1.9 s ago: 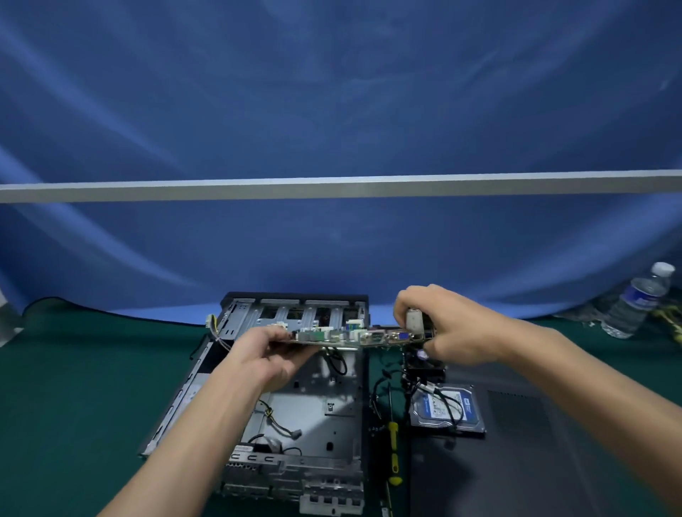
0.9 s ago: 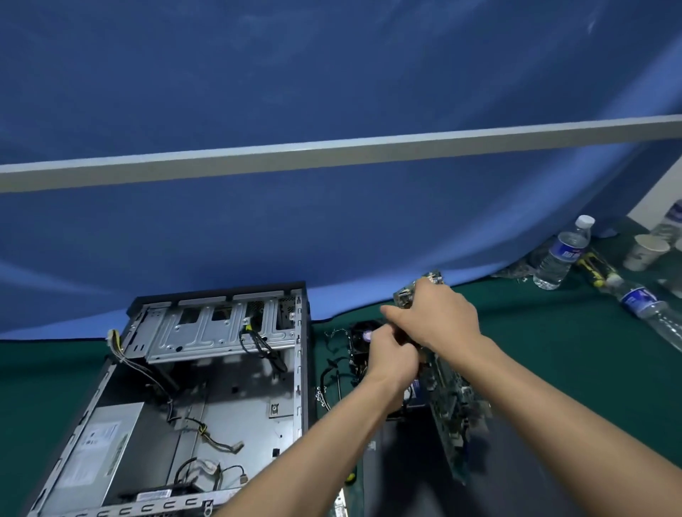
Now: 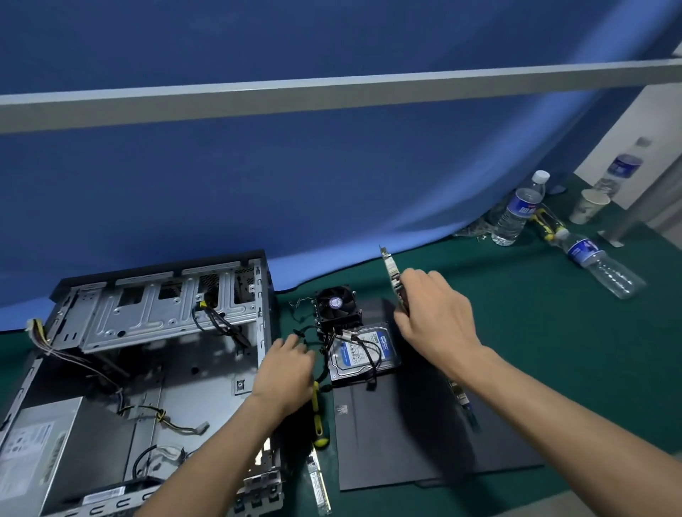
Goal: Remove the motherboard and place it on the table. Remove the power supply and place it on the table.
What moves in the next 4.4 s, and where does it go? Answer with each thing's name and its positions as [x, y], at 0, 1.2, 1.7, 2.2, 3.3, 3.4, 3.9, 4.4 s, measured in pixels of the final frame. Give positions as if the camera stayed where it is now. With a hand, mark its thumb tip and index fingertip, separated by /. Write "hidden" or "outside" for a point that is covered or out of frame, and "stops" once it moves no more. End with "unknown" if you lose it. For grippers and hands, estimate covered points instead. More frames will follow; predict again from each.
grey metal power supply: [59, 450] [59, 450] [59, 450] [59, 450] [59, 450] [59, 450] [59, 450] [37, 428]
left hand: [309, 371]/[307, 364] [311, 364]/[303, 374] [310, 361]/[307, 368] [310, 358]/[308, 368] outside/[88, 448] outside/[69, 453] [34, 506]/[55, 437] [41, 485]/[61, 426]
right hand: [398, 301]/[408, 292] [409, 387]/[398, 368] [405, 364]/[395, 339] [376, 381]/[383, 350] [122, 480]/[158, 475] [124, 474]/[167, 470] [127, 473]/[173, 477] [138, 465]/[180, 467]

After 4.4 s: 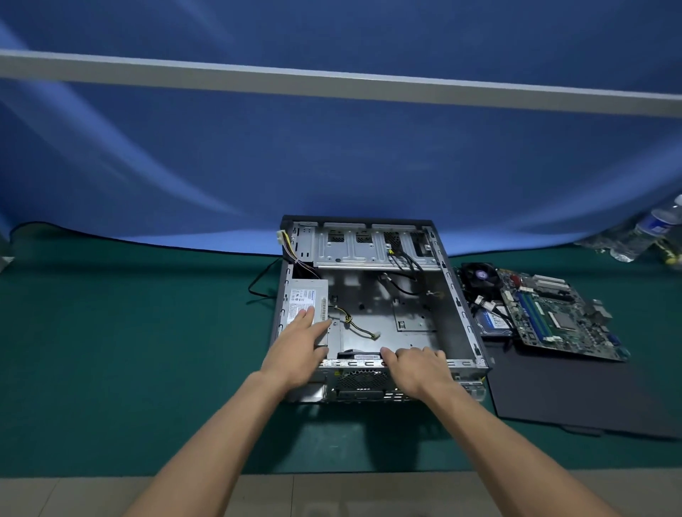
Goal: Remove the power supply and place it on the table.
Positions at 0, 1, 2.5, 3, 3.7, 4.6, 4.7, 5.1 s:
grey metal power supply: [307, 307] [308, 308] [370, 297] [406, 273] [411, 241] [572, 272] [578, 275] [581, 298]
left hand: [322, 342]/[329, 308] [283, 290]/[278, 279] [299, 306]/[299, 286] [333, 278]/[341, 242] [380, 210]/[398, 244] [562, 247]/[540, 235] [572, 253]/[544, 242] [556, 282]/[550, 284]
right hand: [386, 344]/[397, 360] [312, 288]/[328, 287] [349, 278]/[364, 253] [395, 270]/[365, 220] [422, 267]/[378, 218] [595, 249]/[565, 262] [601, 255]/[572, 265] [604, 270]/[586, 279]

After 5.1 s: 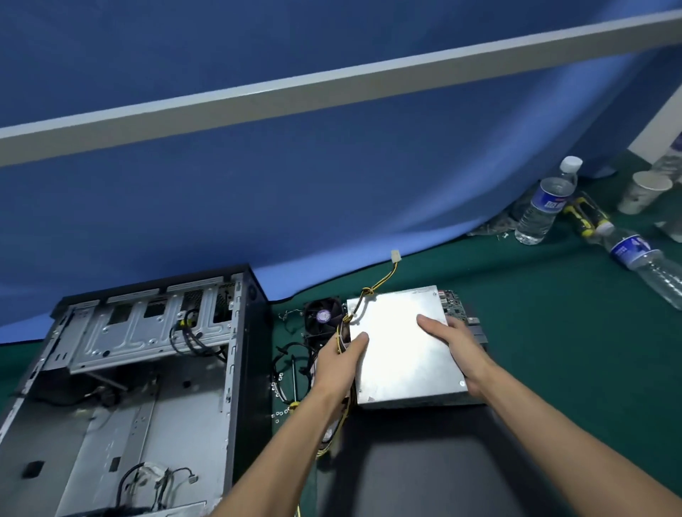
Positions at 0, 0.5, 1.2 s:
grey metal power supply: [407, 348] [424, 348] [421, 347]
left hand: [366, 335]/[367, 335] [370, 321]/[370, 339] [335, 343]/[346, 354]
right hand: [416, 314]/[427, 311] [424, 320]/[439, 319] [411, 329]/[423, 314]

